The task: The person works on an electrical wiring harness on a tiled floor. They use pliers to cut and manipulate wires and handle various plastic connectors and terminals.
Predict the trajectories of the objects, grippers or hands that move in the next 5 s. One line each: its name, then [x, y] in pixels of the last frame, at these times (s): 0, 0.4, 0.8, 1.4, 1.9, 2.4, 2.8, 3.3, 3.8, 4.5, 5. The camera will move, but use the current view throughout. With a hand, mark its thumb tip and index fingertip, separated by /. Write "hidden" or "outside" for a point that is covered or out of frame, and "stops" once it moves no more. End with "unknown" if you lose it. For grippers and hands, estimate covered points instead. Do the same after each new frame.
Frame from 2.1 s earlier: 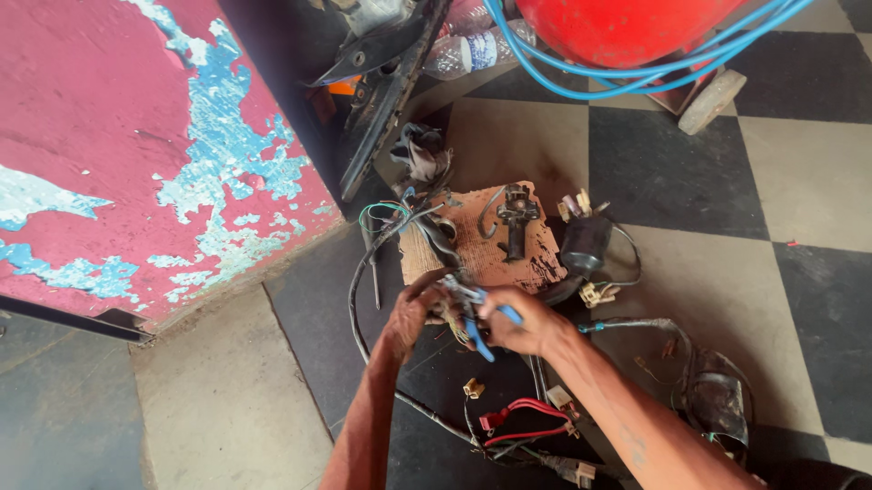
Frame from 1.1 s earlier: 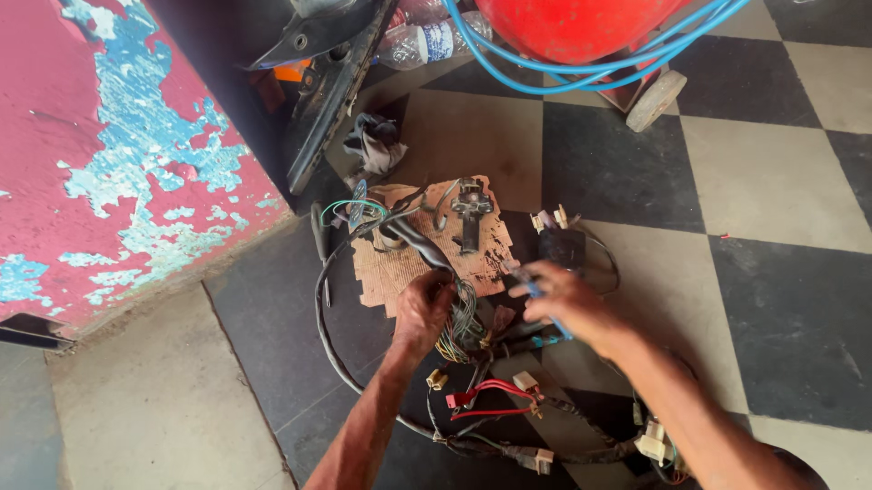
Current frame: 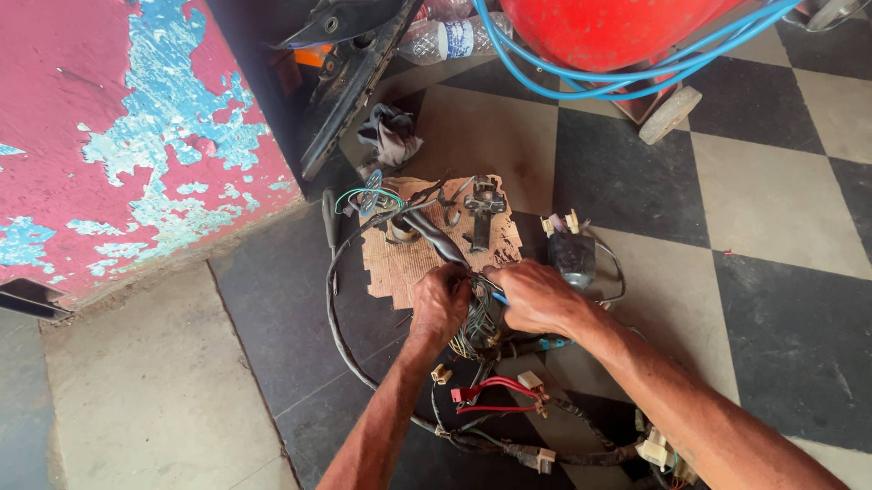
blue-handled pliers: [493, 291] [503, 290] [517, 294] [513, 299] [514, 294] [497, 294] [499, 291] [498, 290] stops
wiring harness with plastic connectors: [474, 324] [479, 319] [487, 319] [494, 321] [487, 323] stops
left hand: [466, 284]/[466, 276] [480, 278]/[476, 271] [519, 297]/[499, 275] [515, 305]/[500, 282] [495, 285]/[480, 272] [479, 281]/[476, 272] [481, 281]/[477, 272] [510, 302]/[489, 279] [508, 289]/[478, 273] [500, 282]/[484, 270] [496, 285]/[465, 264]
right hand: [522, 300]/[497, 281] [524, 306]/[499, 272] [521, 315]/[512, 271] [509, 305]/[509, 284] [515, 328]/[515, 283] [510, 319]/[499, 275] [512, 315]/[498, 271] [513, 314]/[489, 275] [511, 313]/[490, 274] [506, 312]/[489, 278] [499, 315]/[488, 277]

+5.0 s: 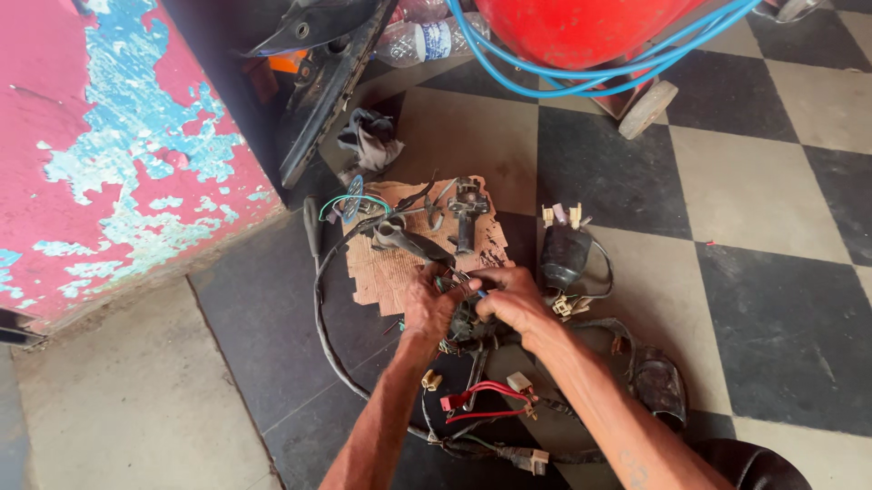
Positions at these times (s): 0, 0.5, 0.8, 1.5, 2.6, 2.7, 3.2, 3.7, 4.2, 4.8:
blue-handled pliers: [476, 289] [561, 284] [536, 317] [585, 354] [590, 319] [587, 320] [592, 312] [617, 306] [609, 317] [644, 307]
wiring harness with plastic connectors: [466, 324] [467, 317] [462, 320] [467, 313] [459, 312] [459, 311] [459, 308] [445, 291] stops
left hand: [478, 286]/[448, 266] [445, 269]/[449, 262] [470, 283]/[444, 264] [408, 284]/[399, 274] [328, 278]/[329, 290] [326, 271]/[325, 283] [424, 277]/[413, 274] [434, 272]/[432, 260] [410, 244]/[404, 237] [427, 253]/[407, 243]
right hand: [483, 316]/[471, 278] [540, 276]/[536, 249] [511, 324]/[510, 301] [537, 334]/[531, 317] [544, 306]/[535, 310] [541, 308]/[534, 312] [541, 304]/[534, 307] [543, 298]/[536, 301] [538, 307]/[526, 305] [567, 285]/[562, 300]

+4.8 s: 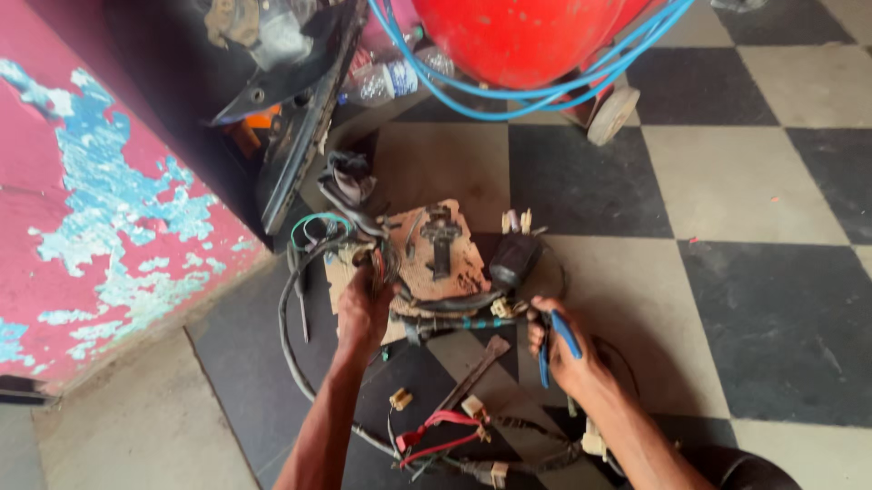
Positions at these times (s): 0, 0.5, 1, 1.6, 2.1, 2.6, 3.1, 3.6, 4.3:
blue-handled pliers: [552, 338] [567, 306] [617, 279] [590, 361] stops
wiring harness with plastic connectors: [422, 317] [428, 308] [427, 308] [447, 312] [445, 313] [448, 314] [437, 298] [429, 298] [401, 311]
left hand: [398, 285]/[379, 276] [390, 270]/[367, 258] [457, 410]/[428, 354] [446, 426]/[456, 407] [421, 414]/[429, 396] [421, 405]/[422, 394] [357, 397]/[367, 375] [490, 434]/[459, 403] [391, 349]/[393, 325]
right hand: [538, 301]/[536, 316] [567, 270]/[562, 277] [630, 239]/[627, 256] [523, 308]/[521, 283] [591, 258]/[610, 245] [549, 348]/[527, 327] [501, 317]/[499, 306] [482, 316]/[479, 305] [437, 343]/[426, 303]

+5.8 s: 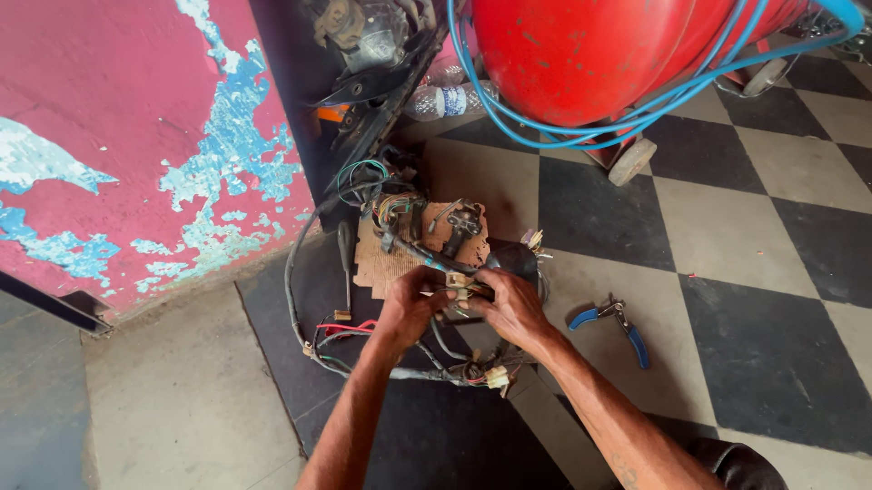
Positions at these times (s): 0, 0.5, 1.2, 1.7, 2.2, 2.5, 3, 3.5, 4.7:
wiring harness with plastic connectors: [456, 272] [459, 274] [455, 277] [452, 275] [457, 276] [454, 288] [454, 301] [458, 304] [465, 308]
left hand: [456, 293]/[449, 283] [462, 285]/[462, 283] [468, 300]/[467, 285] [472, 301]/[463, 287] [451, 306]/[455, 287] [466, 308]/[474, 303] [448, 297]/[458, 298] [445, 317]/[454, 311] [463, 379]/[476, 350]
right hand: [464, 304]/[472, 283] [472, 301]/[478, 286] [473, 300]/[472, 286] [472, 290]/[468, 277] [473, 285]/[467, 272] [497, 277]/[490, 279] [503, 280]/[499, 280] [521, 277]/[513, 273] [534, 281]/[524, 276]

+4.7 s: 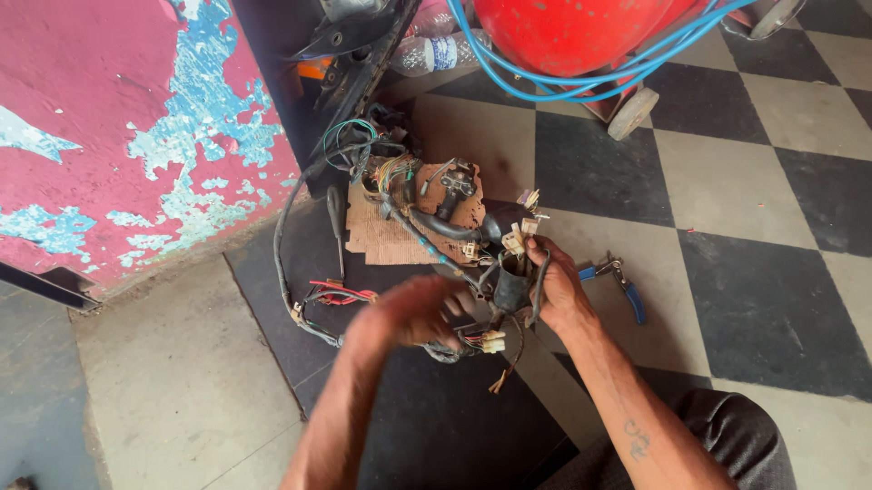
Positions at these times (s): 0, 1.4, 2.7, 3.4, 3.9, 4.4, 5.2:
wiring harness with plastic connectors: [461, 272] [455, 268] [456, 272] [452, 269] [447, 269] [442, 269] [456, 275]
left hand: [459, 343]/[472, 314] [468, 286]/[466, 278] [463, 271]/[469, 270] [458, 273]/[464, 271] [489, 270]/[491, 260] [497, 267]/[489, 264] [469, 292]/[473, 290]
right hand: [531, 242]/[520, 236] [512, 257]/[504, 250] [502, 266]/[492, 263] [548, 234]/[536, 236] [519, 246]/[507, 245] [543, 201]/[538, 212] [601, 178]/[593, 181]

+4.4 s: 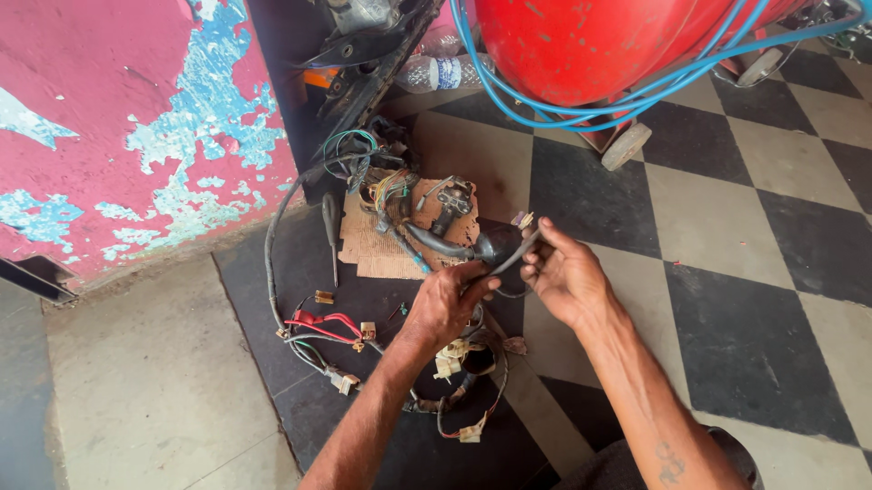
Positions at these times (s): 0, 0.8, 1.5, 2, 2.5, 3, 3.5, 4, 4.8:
wiring harness with plastic connectors: [443, 280] [453, 288] stops
left hand: [498, 283]/[489, 279] [465, 306]/[469, 304] [463, 302]/[458, 276] [467, 303]/[471, 282] [465, 302]/[466, 281] [470, 303]/[474, 285] [491, 305]/[486, 301] [485, 313]/[476, 311] [486, 327]/[483, 313]
right hand: [547, 222]/[541, 231] [602, 203]/[594, 206] [489, 297]/[487, 300] [483, 300]/[482, 296] [479, 314]/[488, 304] [478, 315]/[480, 300] [517, 306]/[512, 280] [558, 273]/[554, 279] [494, 309]/[498, 303]

